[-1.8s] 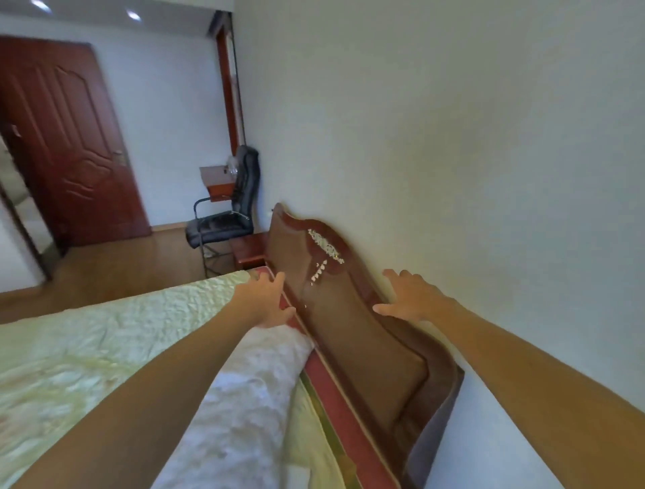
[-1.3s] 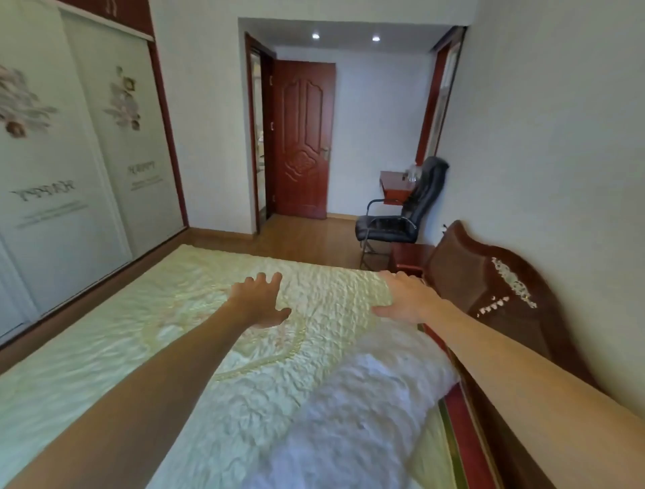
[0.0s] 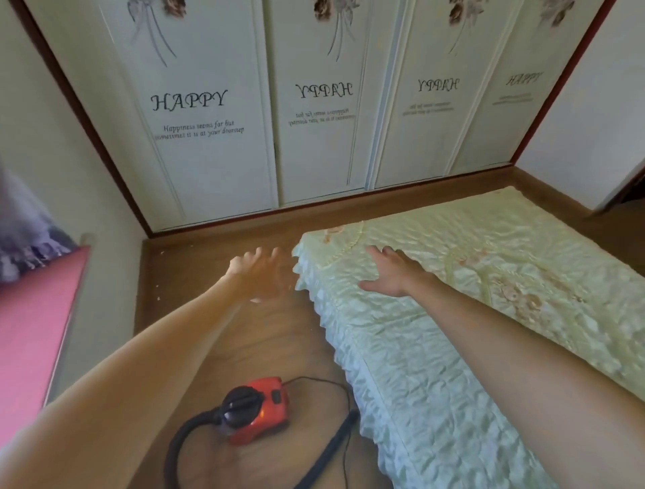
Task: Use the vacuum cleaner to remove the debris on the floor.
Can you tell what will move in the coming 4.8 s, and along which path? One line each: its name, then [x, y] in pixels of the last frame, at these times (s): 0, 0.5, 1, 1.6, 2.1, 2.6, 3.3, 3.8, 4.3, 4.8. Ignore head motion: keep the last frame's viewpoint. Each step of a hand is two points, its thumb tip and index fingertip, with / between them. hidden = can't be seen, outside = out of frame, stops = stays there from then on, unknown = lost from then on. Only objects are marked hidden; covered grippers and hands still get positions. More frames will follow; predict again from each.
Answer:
black ribbed vacuum hose with nozzle: [324, 459] [324, 459] [324, 459] [324, 459] [324, 459] [284, 466] [236, 454] [155, 478] outside outside
left hand: [292, 283]/[276, 254] [281, 353]/[264, 332] [280, 433]/[268, 413] [278, 487]/[267, 471] outside outside outside outside outside outside
right hand: [358, 282]/[369, 247] [332, 349]/[337, 323] [323, 427]/[329, 408] [314, 470]/[320, 451] [314, 467]/[326, 464] [313, 474]/[319, 474] [271, 457]/[288, 445] [212, 465]/[208, 450] outside outside

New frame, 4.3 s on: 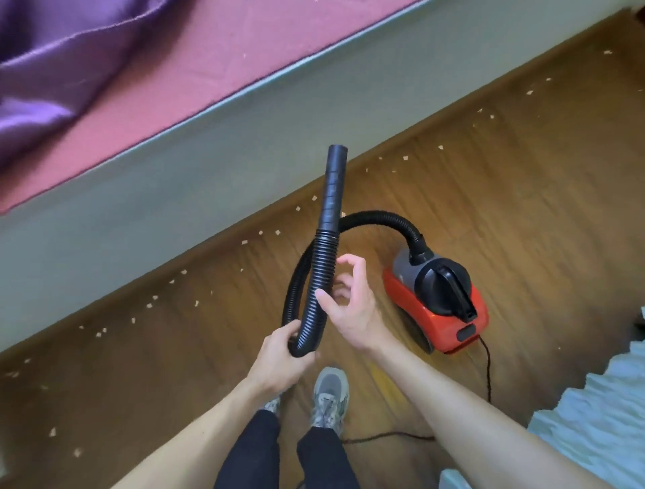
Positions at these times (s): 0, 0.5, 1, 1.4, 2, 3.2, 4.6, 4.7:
black ribbed vacuum hose with nozzle: [317, 308] [238, 358] [155, 427] outside outside [184, 432] [341, 345] [342, 343]
left hand: [320, 353]/[316, 339] [271, 386]/[262, 359] [189, 438]/[149, 409] outside outside [214, 429]/[192, 400] [347, 356]/[351, 324] [347, 356]/[352, 324]
right hand: [316, 290]/[335, 263] [219, 334]/[227, 296] [143, 398]/[129, 369] [65, 475]/[60, 452] outside [332, 334]/[342, 322] [422, 319]/[447, 302] [423, 317]/[446, 302]

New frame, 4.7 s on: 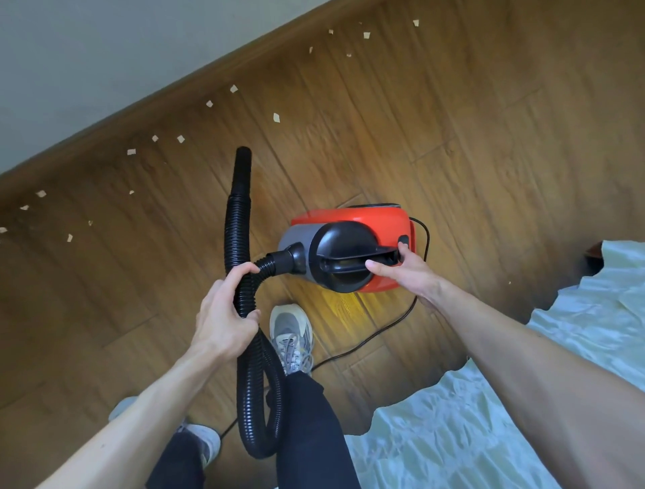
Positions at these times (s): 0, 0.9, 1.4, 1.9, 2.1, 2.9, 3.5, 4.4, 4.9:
black ribbed vacuum hose with nozzle: [244, 297] [78, 382] outside outside outside outside outside outside outside
left hand: [255, 312]/[262, 271] [114, 387]/[82, 339] outside outside outside outside outside outside outside
right hand: [365, 259]/[398, 238] [65, 297]/[72, 263] outside outside outside outside outside outside outside

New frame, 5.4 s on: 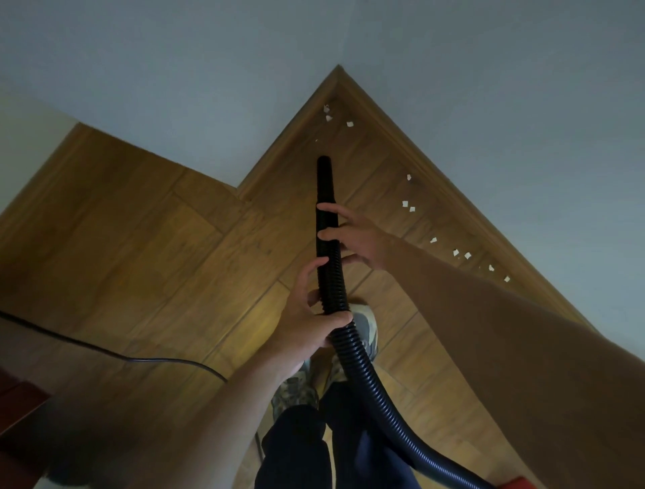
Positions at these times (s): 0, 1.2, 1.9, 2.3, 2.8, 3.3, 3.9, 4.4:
black ribbed vacuum hose with nozzle: [333, 287] [345, 246] [372, 264] [394, 279] [385, 300] [368, 324] [381, 339] [407, 370]
left hand: [353, 317]/[336, 260] [367, 273]/[349, 216] [393, 292]/[381, 234] [417, 311]/[410, 252] [408, 335]/[407, 277] [384, 363]/[391, 303] [391, 380]/[407, 319] [417, 415]/[440, 355]
right hand: [319, 237]/[316, 208] [327, 197]/[322, 169] [362, 214]/[362, 187] [387, 231]/[389, 204] [388, 252]/[392, 227] [374, 272]/[381, 245] [392, 287]/[402, 260] [420, 320]/[431, 293]

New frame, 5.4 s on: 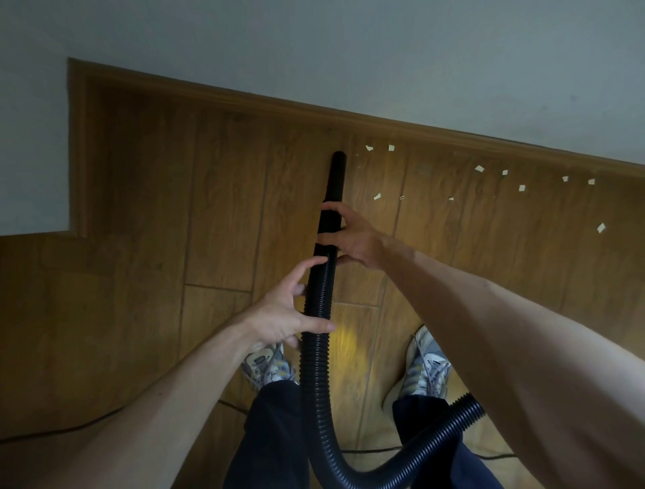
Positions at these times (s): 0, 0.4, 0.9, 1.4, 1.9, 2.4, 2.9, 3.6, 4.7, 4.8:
black ribbed vacuum hose with nozzle: [319, 293] [348, 285] [357, 291] [332, 335] [372, 348] [404, 341] [439, 320] [467, 296] [513, 301] [518, 300]
left hand: [338, 332]/[337, 260] [367, 324]/[369, 248] [370, 335]/[383, 260] [348, 381]/[358, 302] [391, 392]/[409, 314] [424, 386]/[440, 310] [459, 361]/[480, 294] [483, 334]/[504, 271] [527, 336]/[560, 278] [532, 333]/[566, 275]
right hand: [315, 242]/[317, 209] [347, 231]/[349, 201] [360, 239]/[363, 208] [333, 275]/[333, 241] [377, 287]/[380, 253] [411, 283]/[414, 251] [449, 267]/[453, 237] [476, 244]/[477, 215] [524, 252]/[528, 224] [530, 250]/[533, 223]

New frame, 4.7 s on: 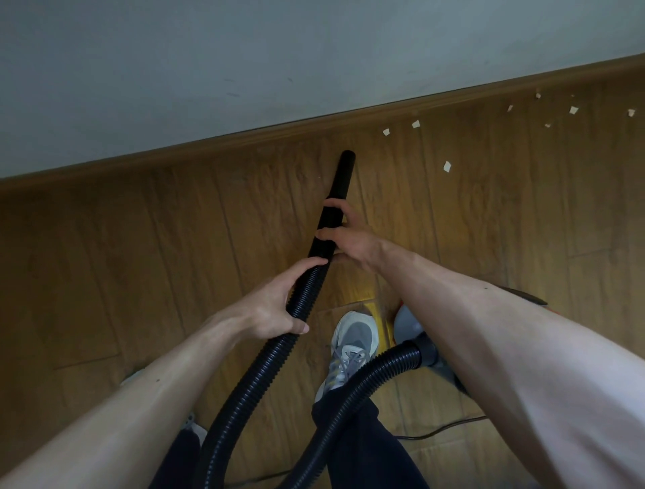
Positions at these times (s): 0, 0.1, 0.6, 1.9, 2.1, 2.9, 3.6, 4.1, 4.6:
black ribbed vacuum hose with nozzle: [303, 295] [310, 291] [337, 268] [386, 279] [379, 265] [375, 251] [390, 275] [290, 269] [227, 286]
left hand: [311, 331]/[331, 258] [317, 326]/[337, 253] [342, 301]/[363, 235] [389, 310]/[422, 247] [385, 297]/[414, 232] [382, 281]/[406, 219] [389, 307]/[425, 245] [296, 297]/[323, 235] [230, 316]/[254, 249]
right hand: [316, 236]/[320, 204] [322, 232]/[326, 201] [351, 212]/[355, 182] [406, 226]/[416, 200] [398, 213]/[406, 185] [393, 199]/[399, 170] [416, 225]/[425, 201] [319, 218]/[332, 196] [252, 231]/[267, 207]

